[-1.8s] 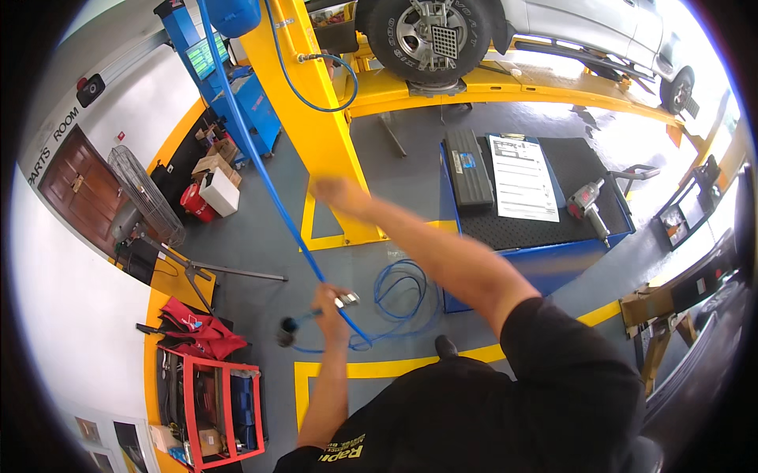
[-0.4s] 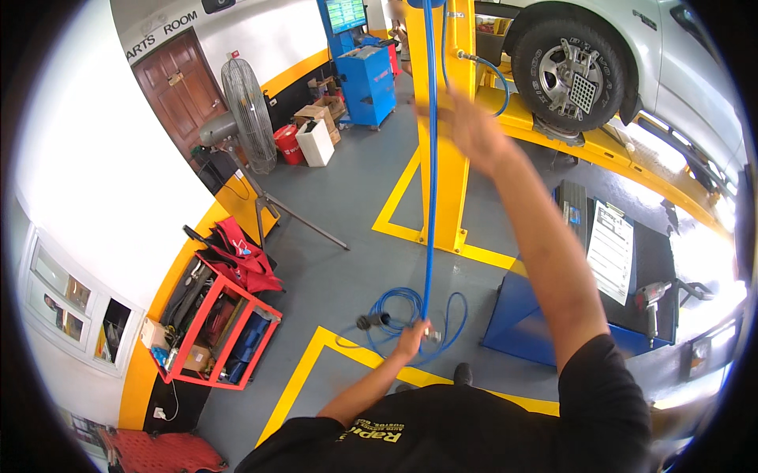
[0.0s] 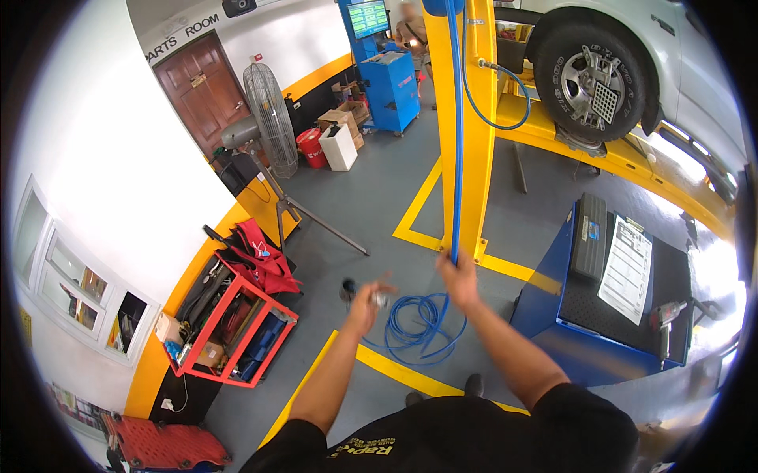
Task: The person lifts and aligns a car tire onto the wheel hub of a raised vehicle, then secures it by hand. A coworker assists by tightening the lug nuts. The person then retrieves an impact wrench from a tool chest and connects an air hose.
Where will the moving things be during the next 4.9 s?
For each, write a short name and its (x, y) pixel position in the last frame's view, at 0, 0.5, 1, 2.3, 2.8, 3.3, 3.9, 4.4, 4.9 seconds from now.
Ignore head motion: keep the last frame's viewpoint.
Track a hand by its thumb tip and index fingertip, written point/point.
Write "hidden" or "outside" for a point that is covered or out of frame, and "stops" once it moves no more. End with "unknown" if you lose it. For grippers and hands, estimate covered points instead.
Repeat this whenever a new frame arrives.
blue air hose with metal coupler: (436, 317) (463, 285) (425, 318) (425, 350) (421, 322) (422, 311) (440, 325) (463, 321) (436, 328)
left hand: (378, 284)/(393, 276) (446, 191)/(465, 202) (432, 332)/(440, 332) (426, 353)/(433, 362) (334, 386)/(338, 389) (331, 377)/(332, 369) (401, 237)/(400, 230) (429, 178)/(430, 209) (437, 350)/(434, 357)
right hand: (439, 262)/(441, 262) (466, 311)/(463, 291) (458, 66)/(453, 76) (446, 22)/(439, 37) (451, 341)/(452, 349) (443, 272)/(442, 280) (426, 355)/(428, 365) (444, 328)/(444, 321) (460, 66)/(451, 72)

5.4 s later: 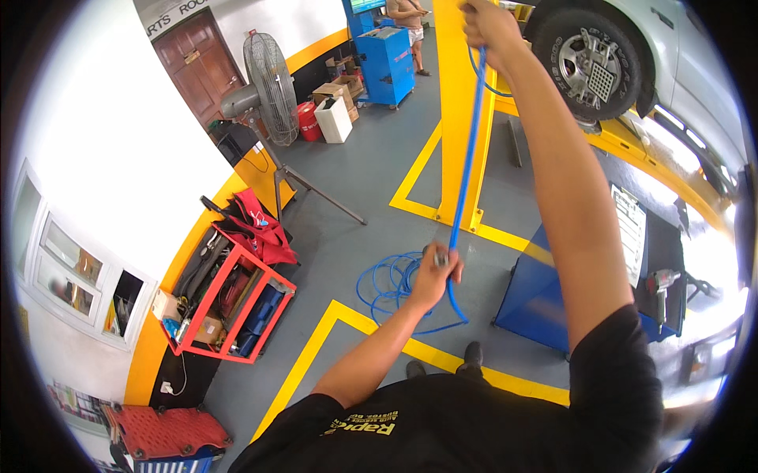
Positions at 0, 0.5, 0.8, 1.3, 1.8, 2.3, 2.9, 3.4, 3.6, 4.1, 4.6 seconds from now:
blue air hose with metal coupler: (445, 272) (419, 278) (419, 281) (417, 286) (422, 284) (442, 279) (503, 275) (518, 251) (515, 253) (501, 268) (449, 280)
grey and red impact wrench: (662, 283) (662, 283) (662, 283) (662, 283) (662, 283) (662, 283) (662, 283) (665, 300) (688, 294) (727, 231) (696, 219)
left hand: (453, 256)/(448, 262) (357, 358)/(350, 361) (369, 349)/(362, 345) (364, 343)/(354, 342) (383, 337)/(373, 343) (420, 309)/(417, 303) (478, 322)/(476, 319) (515, 286)/(516, 279) (534, 282)/(534, 276) (584, 298)/(586, 279) (546, 323)/(552, 305)
right hand: (466, 2)/(465, 15) (471, 272)/(472, 280) (472, 230)/(473, 238) (477, 259)/(477, 269) (500, 349)/(498, 360) (497, 340)/(504, 329) (658, 308)/(674, 300) (655, 306)/(664, 304) (671, 302)/(671, 297) (720, 264)/(710, 194) (683, 293)/(645, 164)

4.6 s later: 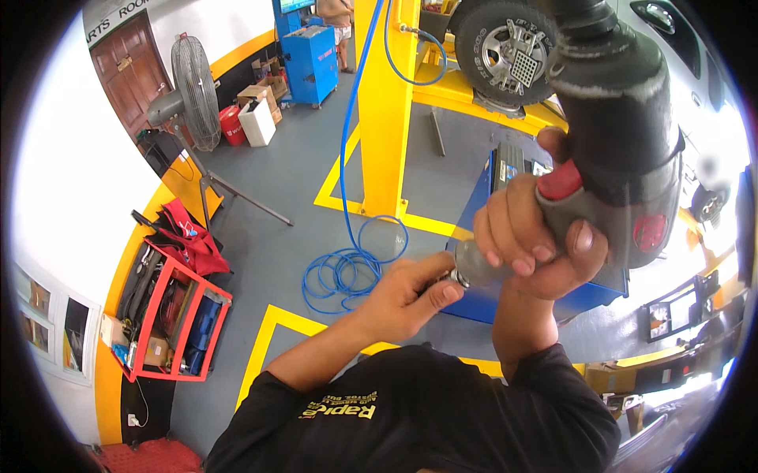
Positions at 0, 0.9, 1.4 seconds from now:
blue air hose with metal coupler: (352, 260) (391, 235) (468, 198)
grey and red impact wrench: (604, 160) (653, 215) (651, 218)
left hand: (460, 292)/(466, 275) (540, 286)/(542, 225) (507, 88)/(497, 77)
right hand: (602, 237)/(532, 113) (630, 245)/(621, 207) (630, 250)/(621, 208)

